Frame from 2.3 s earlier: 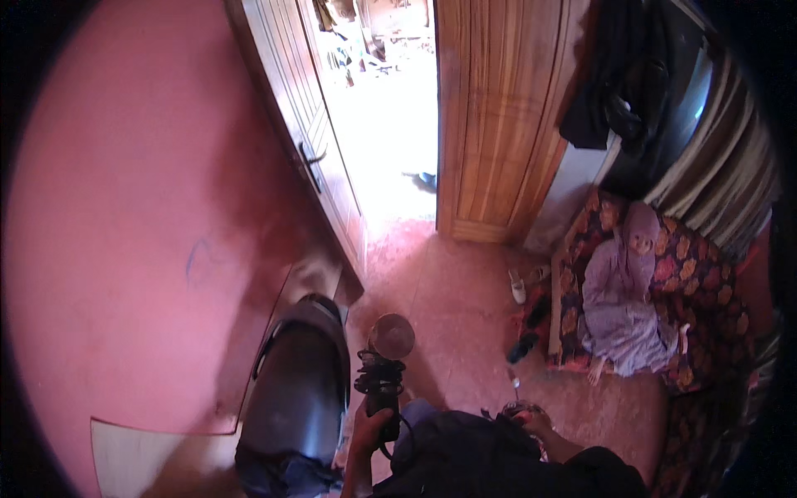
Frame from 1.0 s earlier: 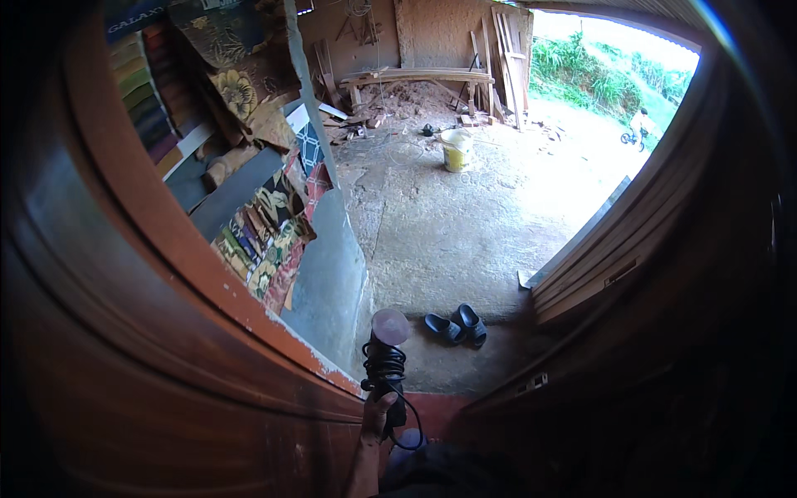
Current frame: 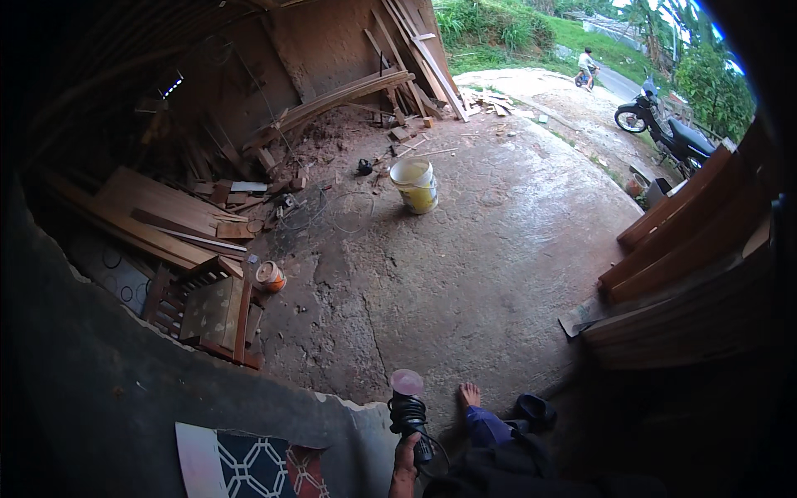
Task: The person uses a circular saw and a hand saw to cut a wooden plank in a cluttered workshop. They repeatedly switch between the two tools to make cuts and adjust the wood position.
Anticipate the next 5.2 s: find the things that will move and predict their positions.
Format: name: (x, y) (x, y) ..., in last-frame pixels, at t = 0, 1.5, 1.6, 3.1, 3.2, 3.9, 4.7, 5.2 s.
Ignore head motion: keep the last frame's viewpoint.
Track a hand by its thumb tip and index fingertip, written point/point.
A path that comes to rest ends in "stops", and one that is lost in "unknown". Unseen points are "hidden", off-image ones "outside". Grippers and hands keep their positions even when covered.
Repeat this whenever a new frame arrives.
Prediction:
black angle grinder with sanding disc: (407, 413) (224, 261) (221, 262) (192, 271) (192, 271) hidden hidden hidden
red electric planer with cord: hidden hidden hidden (284, 234) (281, 232) (262, 216) (247, 194) (252, 178)
left hand: (415, 435)/(420, 433) (264, 310)/(270, 313) (260, 310)/(266, 313) (264, 241)/(270, 246) (266, 236)/(273, 242) (262, 214)/(267, 219) (246, 197)/(246, 199) (242, 183)/(245, 184)
right hand: (457, 416)/(462, 406) (350, 237)/(358, 240) (347, 235)/(355, 238) (279, 235)/(285, 235) (275, 234)/(282, 233) (265, 213)/(269, 205) (276, 194)/(279, 199) (269, 217)/(274, 200)

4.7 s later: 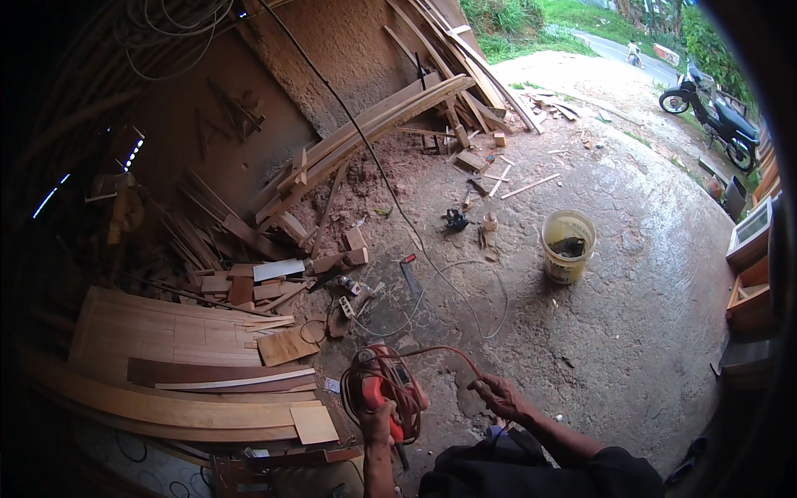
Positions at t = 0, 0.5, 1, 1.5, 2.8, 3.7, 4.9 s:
red electric planer with cord: (386, 392) (409, 376) (442, 393) (420, 349) (468, 271) (541, 299) (485, 378)
left hand: (388, 401)/(389, 404) (396, 403)/(394, 393) (426, 423)/(424, 422) (416, 382)/(416, 380) (465, 300)/(462, 302) (534, 328)/(527, 324) (487, 410)/(483, 408)
right hand: (475, 388)/(472, 388) (453, 420)/(447, 384) (472, 345)/(466, 328) (513, 367)/(490, 380) (521, 343)/(510, 339) (542, 365)/(529, 356) (502, 349)/(482, 324)

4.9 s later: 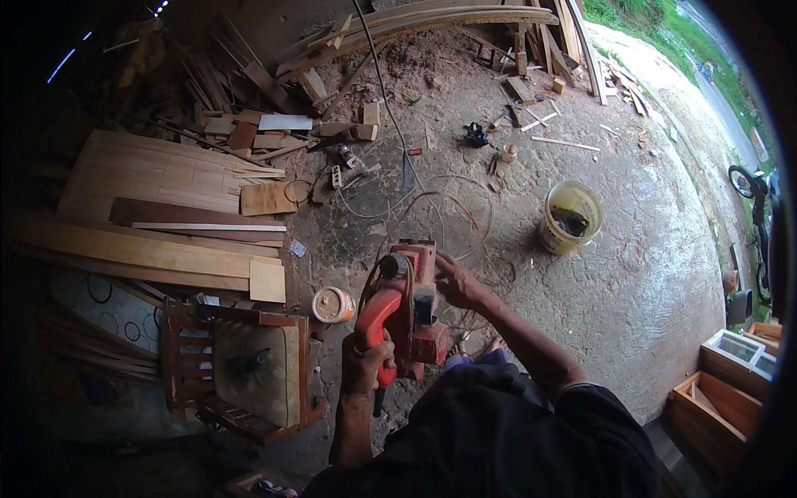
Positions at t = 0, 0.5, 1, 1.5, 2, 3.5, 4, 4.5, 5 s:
red electric planer with cord: (401, 309) (366, 321) (358, 324) (393, 411) (419, 423) (408, 422) (374, 375) (348, 306) (315, 258)
left hand: (388, 342)/(387, 337) (369, 353)/(367, 355) (357, 356)/(356, 354) (388, 426)/(388, 423) (429, 424)/(423, 423) (423, 414)/(420, 411) (383, 364)/(383, 363) (355, 302)/(348, 301) (322, 254)/(319, 252)
right hand: (442, 285)/(434, 251) (480, 219)/(481, 207) (438, 379)/(434, 377) (327, 297)/(317, 286) (468, 340)/(470, 339) (604, 376)/(610, 368) (392, 225)/(398, 232) (329, 158)/(337, 162) (336, 165)/(343, 165)

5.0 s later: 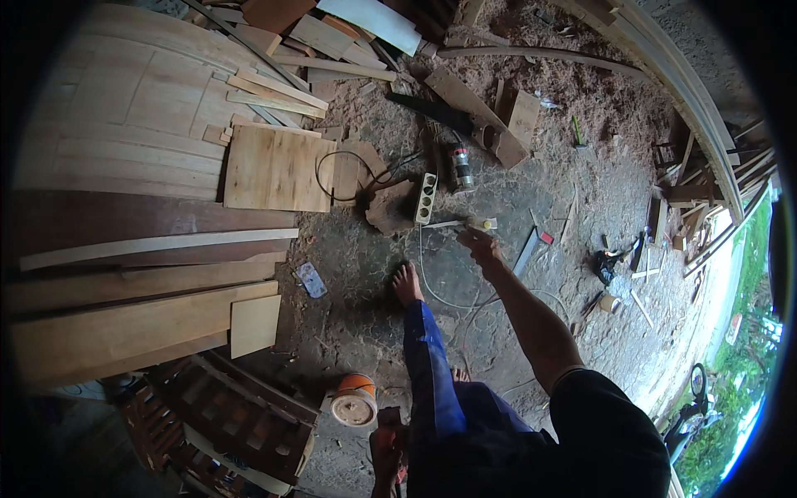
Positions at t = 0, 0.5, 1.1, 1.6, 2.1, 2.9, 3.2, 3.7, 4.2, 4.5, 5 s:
red electric planer with cord: (390, 442) (356, 373) (366, 371) (365, 372) (426, 330) (697, 313) (708, 317) (726, 334) (717, 335) (719, 341) (718, 331)
left hand: (403, 440)/(396, 431) (370, 366)/(369, 366) (380, 361)/(381, 362) (383, 369)/(379, 365) (481, 344)/(464, 321) (709, 332)/(701, 299) (691, 287)/(677, 285) (700, 272)/(683, 274) (713, 258)/(706, 258) (718, 273)/(712, 271) (727, 211)/(726, 203)
right hand: (462, 238)/(467, 230) (432, 205)/(439, 203) (433, 216)/(435, 208) (416, 238)/(422, 214) (428, 367)/(419, 335) (702, 308)/(696, 299) (717, 317)/(711, 317) (732, 345)/(729, 346) (720, 339)/(718, 339) (722, 342)/(719, 342) (722, 332)/(720, 331)

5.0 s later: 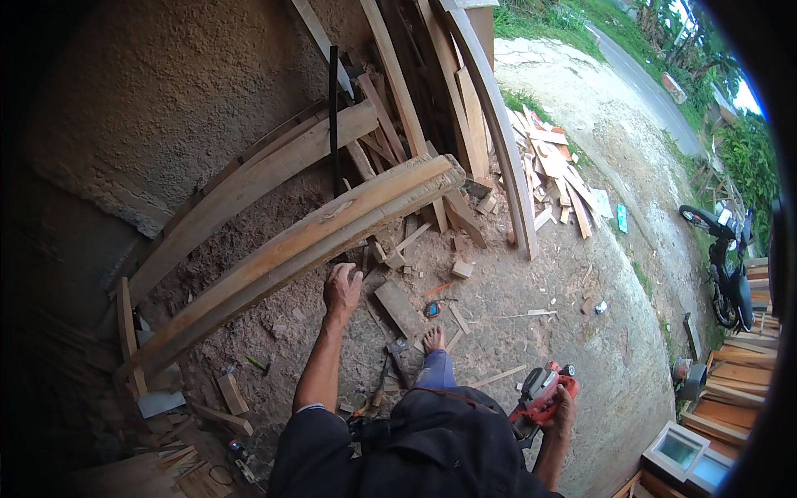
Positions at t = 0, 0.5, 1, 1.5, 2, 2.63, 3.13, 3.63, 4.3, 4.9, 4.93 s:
red electric planer with cord: (543, 396) (548, 345) (548, 310) (553, 286) (540, 282) (535, 286) (536, 244) (517, 187) (515, 255) (517, 263) (514, 262)
left hand: (361, 275)/(352, 265) (363, 221)/(355, 201) (355, 204)/(348, 205) (364, 203)/(355, 206) (363, 203)/(355, 207) (364, 227)/(353, 206) (375, 226)/(360, 206) (361, 215)/(348, 210) (353, 238)/(341, 224) stops
right hand: (559, 386)/(558, 381) (563, 336)/(559, 339) (560, 301)/(554, 303) (563, 274)/(553, 274) (549, 272)/(542, 271) (542, 287)/(538, 283) (541, 252)/(536, 254) (523, 206)/(519, 216) (511, 263)/(511, 267) (514, 269)/(513, 272) (512, 271)/(512, 275)

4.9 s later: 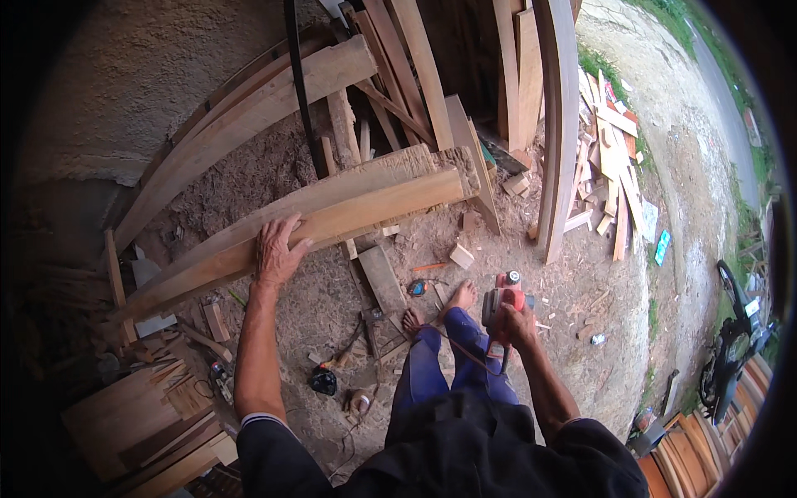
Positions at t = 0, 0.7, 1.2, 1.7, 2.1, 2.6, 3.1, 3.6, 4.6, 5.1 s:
red electric planer with cord: (507, 308) (500, 261) (484, 264) (484, 262) (487, 261) (483, 259) (483, 259) (483, 259) hidden hidden
left hand: (308, 243)/(296, 218) (291, 243)/(274, 212) (287, 245)/(269, 215) (291, 244)/(272, 215) (302, 243)/(287, 216) (307, 219)/(286, 201) (303, 207)/(287, 197) (303, 200)/(293, 193) (371, 409)/(375, 408) (326, 361)/(332, 360)
right hand: (505, 307)/(505, 306) (507, 262)/(507, 263) (483, 271)/(492, 269) (489, 267)/(497, 268) (490, 266)/(495, 271) (467, 311)/(472, 303) (466, 295)/(470, 284) (469, 282)/(471, 268) (377, 217)/(367, 189) (394, 204)/(398, 180)

